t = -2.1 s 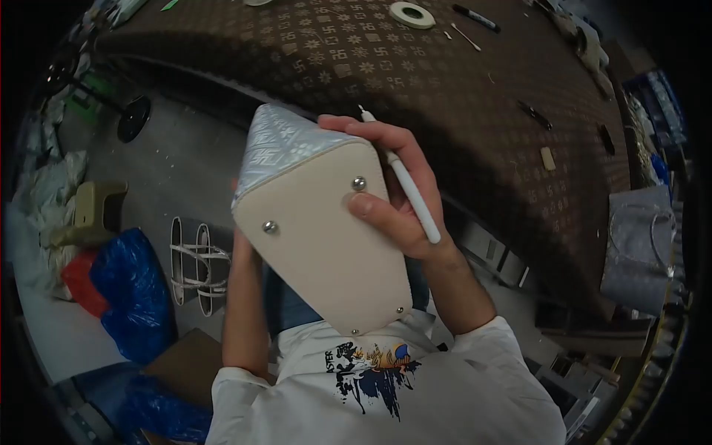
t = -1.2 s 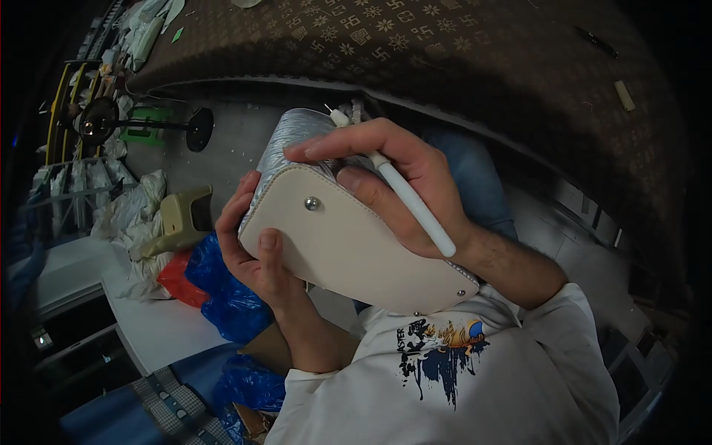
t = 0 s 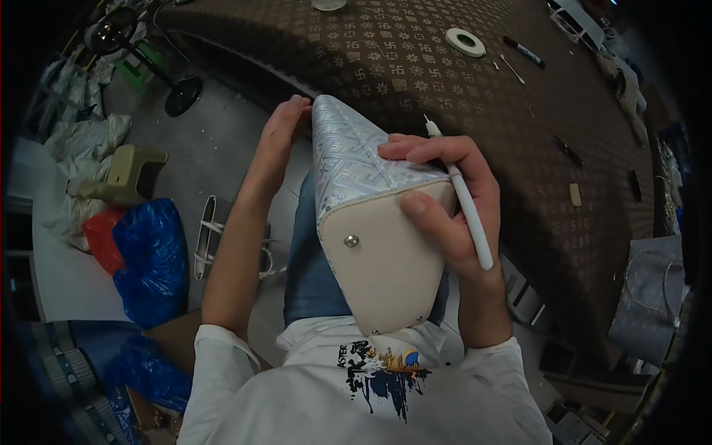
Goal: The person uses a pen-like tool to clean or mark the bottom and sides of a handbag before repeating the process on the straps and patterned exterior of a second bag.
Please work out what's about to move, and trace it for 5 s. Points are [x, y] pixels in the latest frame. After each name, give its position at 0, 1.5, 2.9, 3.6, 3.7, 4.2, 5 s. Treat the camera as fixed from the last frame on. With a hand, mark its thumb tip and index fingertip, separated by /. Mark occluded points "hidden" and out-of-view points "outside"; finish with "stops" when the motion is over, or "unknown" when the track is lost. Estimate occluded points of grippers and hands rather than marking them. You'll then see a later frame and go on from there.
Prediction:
white pen-like tool: [465, 198] [502, 216] [443, 247] [446, 232] [448, 227] [460, 240] [467, 203]
silver-blue patterned handbag: [376, 211] [415, 235] [319, 200] [336, 237] [332, 236] [311, 251] [361, 230]
left hand: [290, 97]/[311, 96] [408, 196]/[418, 165] [190, 171]/[203, 153] [193, 219]/[217, 207] [209, 223]/[232, 215] [210, 258]/[204, 216] [234, 269]/[232, 229]
right hand: [411, 200]/[414, 156] [436, 177]/[453, 171] [405, 270]/[428, 203] [459, 218]/[426, 201] [470, 220]/[430, 195] [444, 236]/[419, 212] [433, 226]/[419, 176]

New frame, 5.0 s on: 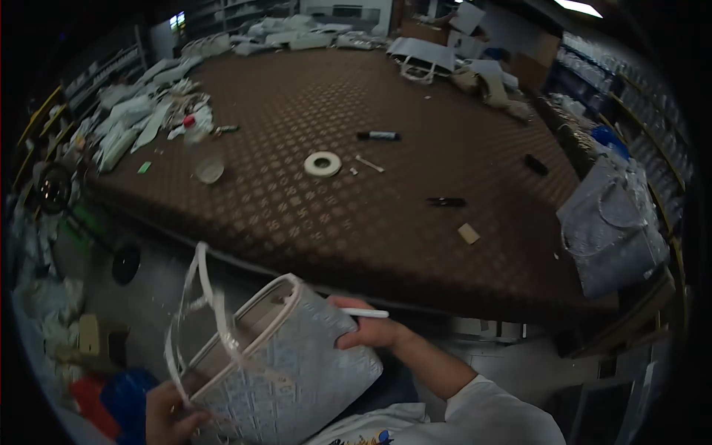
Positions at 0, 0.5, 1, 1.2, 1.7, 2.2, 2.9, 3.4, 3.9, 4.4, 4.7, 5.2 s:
white pen-like tool: [358, 313] [307, 309] [314, 334] [298, 340] [290, 332] [286, 329] [293, 380] [280, 333] [279, 331] [279, 274] [259, 288] [325, 303]
silver-blue patterned handbag: [284, 367] [275, 357] [283, 351] [271, 364] [278, 360] [276, 361] [272, 358] [272, 360] [271, 361] [257, 349] [248, 359] [270, 346]
left hand: [208, 416]/[198, 389] [222, 425]/[206, 381] [257, 390]/[249, 366] [263, 386]/[259, 370] [267, 386]/[261, 364] [267, 386]/[259, 365] [265, 386]/[259, 368] [265, 387]/[257, 367] [264, 392]/[257, 373] [239, 422]/[238, 409] [207, 385]/[201, 367] [253, 355]/[256, 342]
right hand: [335, 344]/[314, 309] [285, 340]/[277, 284] [283, 352]/[269, 350] [272, 360]/[269, 354] [263, 358]/[263, 352] [258, 363]/[263, 357] [252, 365]/[256, 357] [251, 362]/[256, 356] [249, 366]/[257, 363] [255, 277]/[253, 247] [238, 296]/[236, 269] [299, 305]/[283, 284]

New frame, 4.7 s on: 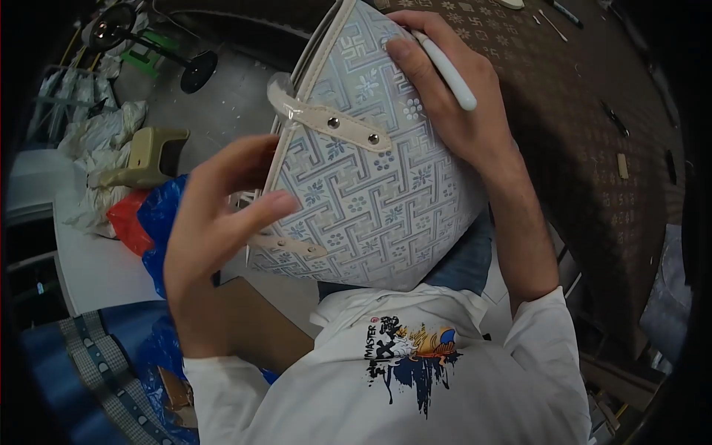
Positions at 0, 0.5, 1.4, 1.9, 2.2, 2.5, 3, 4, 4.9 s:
white pen-like tool: [437, 58] [548, 126] [496, 74] [489, 69] [483, 79] [481, 66] [520, 80] [589, 169] [539, 113]
silver-blue patterned handbag: [367, 161] [414, 153] [418, 156] [419, 156] [417, 159] [418, 159] [415, 135] [463, 201] [473, 185]
left hand: [282, 192]/[277, 160] [386, 155]/[389, 140] [399, 158]/[400, 142] [392, 160]/[393, 145] [385, 157]/[381, 144] [384, 153]/[383, 141] [359, 181]/[374, 151] [448, 204]/[438, 187] [464, 188]/[454, 168]
right hand: [403, 54]/[401, 24] [511, 106]/[492, 66] [428, 94]/[434, 89] [420, 94]/[427, 96] [403, 101]/[415, 95] [402, 96]/[416, 93] [470, 78]/outside [560, 167]/[493, 135] [477, 129]/[483, 135]

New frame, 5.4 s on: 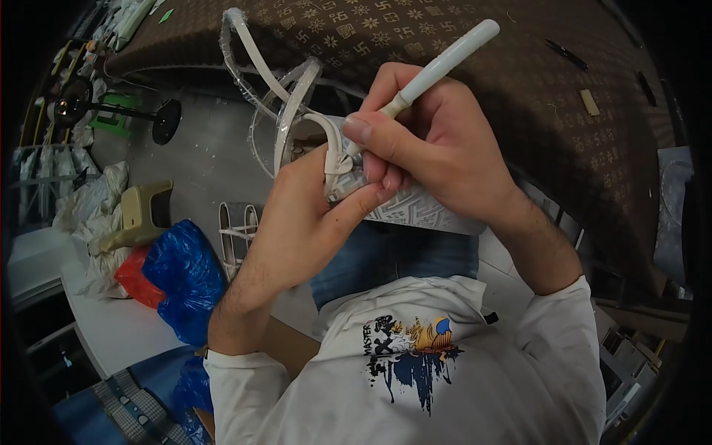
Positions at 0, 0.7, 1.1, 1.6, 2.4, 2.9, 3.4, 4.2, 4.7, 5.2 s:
white pen-like tool: [421, 83] [417, 128] [446, 149] [347, 169] [368, 196] [353, 217] [356, 156] [395, 187] [408, 178] hidden
silver-blue patterned handbag: [389, 184] [403, 179] [281, 211] [259, 200] [252, 221] [252, 228] [254, 228] [277, 220] [244, 181] hidden
left hand: [381, 189]/[373, 172] [353, 198]/[345, 187] [145, 213]/[162, 181] [163, 200]/[186, 183] [158, 232]/[159, 157] [143, 229]/[148, 205] [137, 209]/[147, 170] [205, 237]/[217, 203] [255, 159]/[271, 129] [244, 213]/[247, 190]
right hand: [351, 127]/[367, 133] [340, 161]/[346, 150] [415, 225]/[375, 105] [311, 231]/[298, 138] [340, 248]/[323, 156] [349, 283]/[297, 181] [323, 171]/[327, 137] [369, 204]/[352, 203] [322, 160]/[318, 140] unknown

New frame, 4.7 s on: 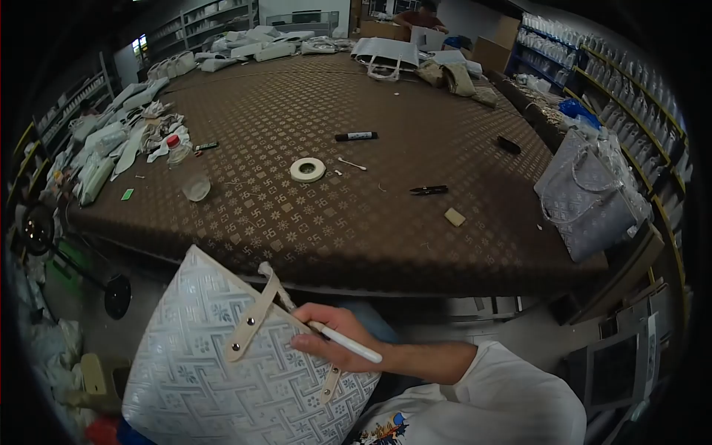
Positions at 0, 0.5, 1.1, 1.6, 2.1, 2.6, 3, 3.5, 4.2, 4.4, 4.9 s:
white pen-like tool: [340, 339] [445, 37] [344, 231] [341, 234] [342, 233] [350, 235] [317, 327] [395, 318] [403, 286] [421, 280] [415, 291]
silver-blue patterned handbag: [239, 362] [297, 66] hidden hidden hidden hidden hidden hidden hidden hidden hidden
silver-blue patterned handbag: [225, 410] [225, 410] [225, 410] [225, 410] [239, 407] [238, 399] [202, 392] [299, 354] [313, 337] [324, 323] [327, 343]
left hand: [238, 347]/[241, 324] [237, 385]/[232, 370] [264, 428]/[256, 425] [241, 417]/[235, 410] [230, 393]/[229, 402] [219, 414]/[224, 416] [184, 426]/[187, 423] [250, 362]/[265, 347] [261, 303]/[268, 286] [186, 315]/[190, 297] [279, 335]/[270, 303]
right hand: [293, 342]/[286, 332] [403, 18]/[396, 31] [322, 226]/[313, 208] [320, 228]/[315, 208] [321, 225]/[318, 209] [328, 230]/[320, 214] [296, 344]/[284, 300] [353, 330]/[365, 268] [362, 286]/[358, 270] [383, 275]/[378, 266] [382, 290]/[368, 283]

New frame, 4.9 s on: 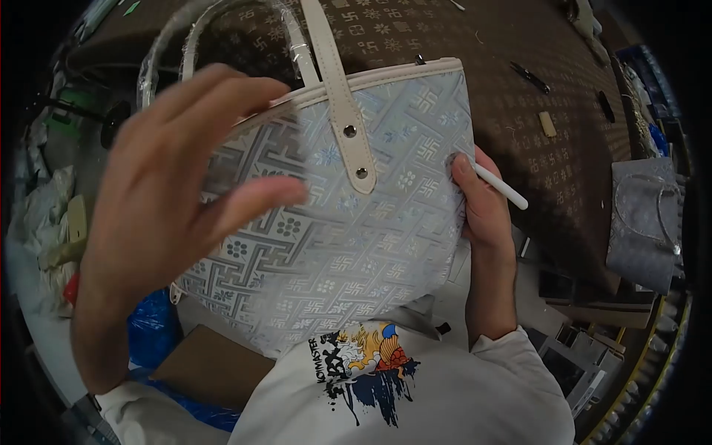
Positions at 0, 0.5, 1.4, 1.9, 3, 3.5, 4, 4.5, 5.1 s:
white pen-like tool: [496, 182] [456, 199] [453, 163] [437, 142] [429, 129] [423, 195] [444, 175] [433, 134] [424, 197]
silver-blue patterned handbag: [339, 206] [319, 220] [335, 231] [332, 228] [331, 228] [332, 231] [331, 232] [328, 229] [310, 230]
left hand: [258, 172]/[260, 105] [324, 207]/[332, 168] [348, 203]/[352, 181] [349, 205]/[353, 179] [345, 202]/[352, 181] [349, 200]/[354, 172] [346, 209]/[358, 177] [340, 212]/[353, 180] [328, 215]/[344, 170]
right hand: [455, 155]/[429, 136] [422, 175]/[413, 155] [397, 166]/[383, 151] [376, 159]/[374, 149] [374, 155]/[375, 152] [362, 173]/[369, 164] [362, 173]/[370, 161] [367, 171]/[372, 161] [355, 168]/[360, 162]

